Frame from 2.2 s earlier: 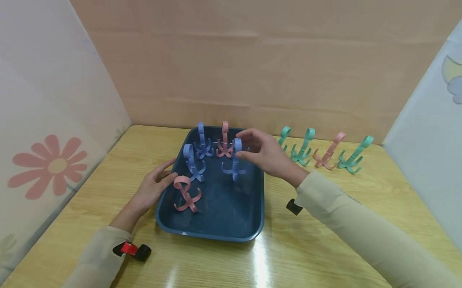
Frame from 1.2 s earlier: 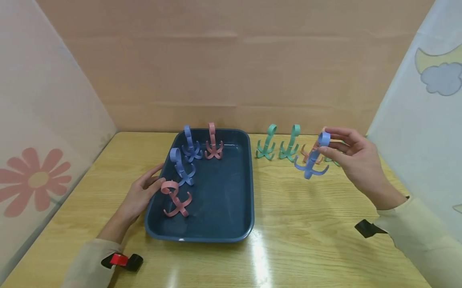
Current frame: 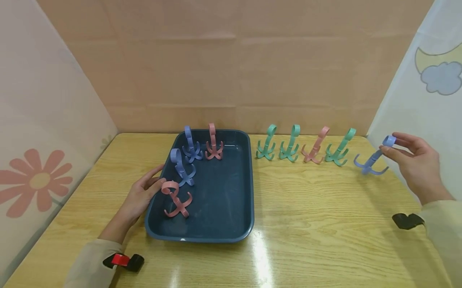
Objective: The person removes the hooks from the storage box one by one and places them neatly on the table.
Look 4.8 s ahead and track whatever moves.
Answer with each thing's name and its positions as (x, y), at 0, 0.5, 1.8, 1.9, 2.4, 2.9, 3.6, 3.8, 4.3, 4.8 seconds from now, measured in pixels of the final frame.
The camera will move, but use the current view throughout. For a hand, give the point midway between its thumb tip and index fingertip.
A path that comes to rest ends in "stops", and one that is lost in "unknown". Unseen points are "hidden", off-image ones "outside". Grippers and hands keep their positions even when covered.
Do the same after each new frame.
blue plastic hook: (374, 158) (368, 153) stops
right hand: (396, 142) (388, 138) (386, 141) (376, 140) (301, 141) (246, 133) (220, 128) (217, 126) (214, 126) (213, 125)

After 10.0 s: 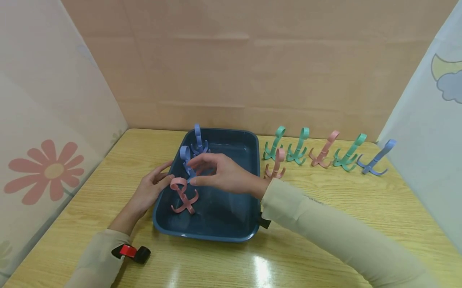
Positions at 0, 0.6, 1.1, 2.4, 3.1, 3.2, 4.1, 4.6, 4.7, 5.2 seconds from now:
pink plastic hook: (183, 198) (183, 198) (184, 198) (204, 185) (244, 180) (253, 178) (308, 172) (303, 172) stops
right hand: (190, 175) (184, 181) (182, 189) (206, 172) (254, 163) (265, 160) (326, 157) (319, 157) stops

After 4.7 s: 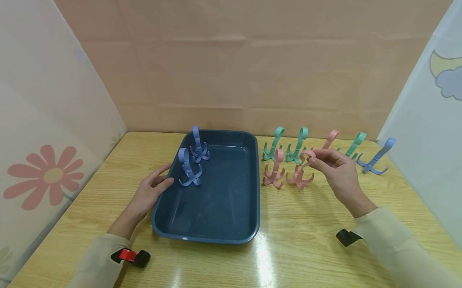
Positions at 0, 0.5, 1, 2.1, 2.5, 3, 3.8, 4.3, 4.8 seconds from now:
right hand: (317, 157) (317, 160) (317, 162) (303, 143) (260, 143) (217, 145) (190, 153) (186, 151) (185, 153)

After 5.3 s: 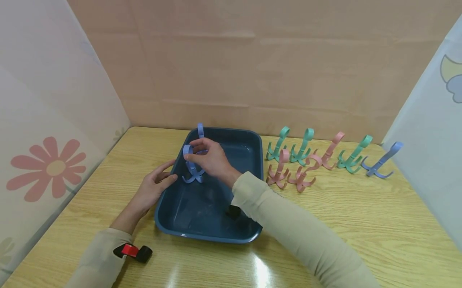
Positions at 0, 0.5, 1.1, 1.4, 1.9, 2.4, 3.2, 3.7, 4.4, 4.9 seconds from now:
blue plastic hook: (191, 166) (196, 163) (214, 164) (230, 165) (269, 174) (310, 182) (341, 182) (336, 177) (332, 176) (331, 177)
right hand: (189, 151) (193, 147) (215, 148) (234, 148) (279, 158) (328, 166) (360, 167) (352, 163) (349, 161) (349, 161)

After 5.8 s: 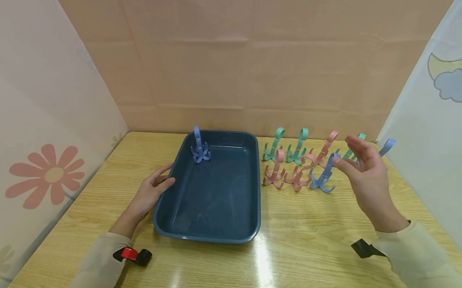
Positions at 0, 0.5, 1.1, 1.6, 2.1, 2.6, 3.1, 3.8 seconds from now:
right hand: (347, 148) (299, 144) (232, 138) (218, 133) (207, 132) (197, 128) (198, 129) (200, 125)

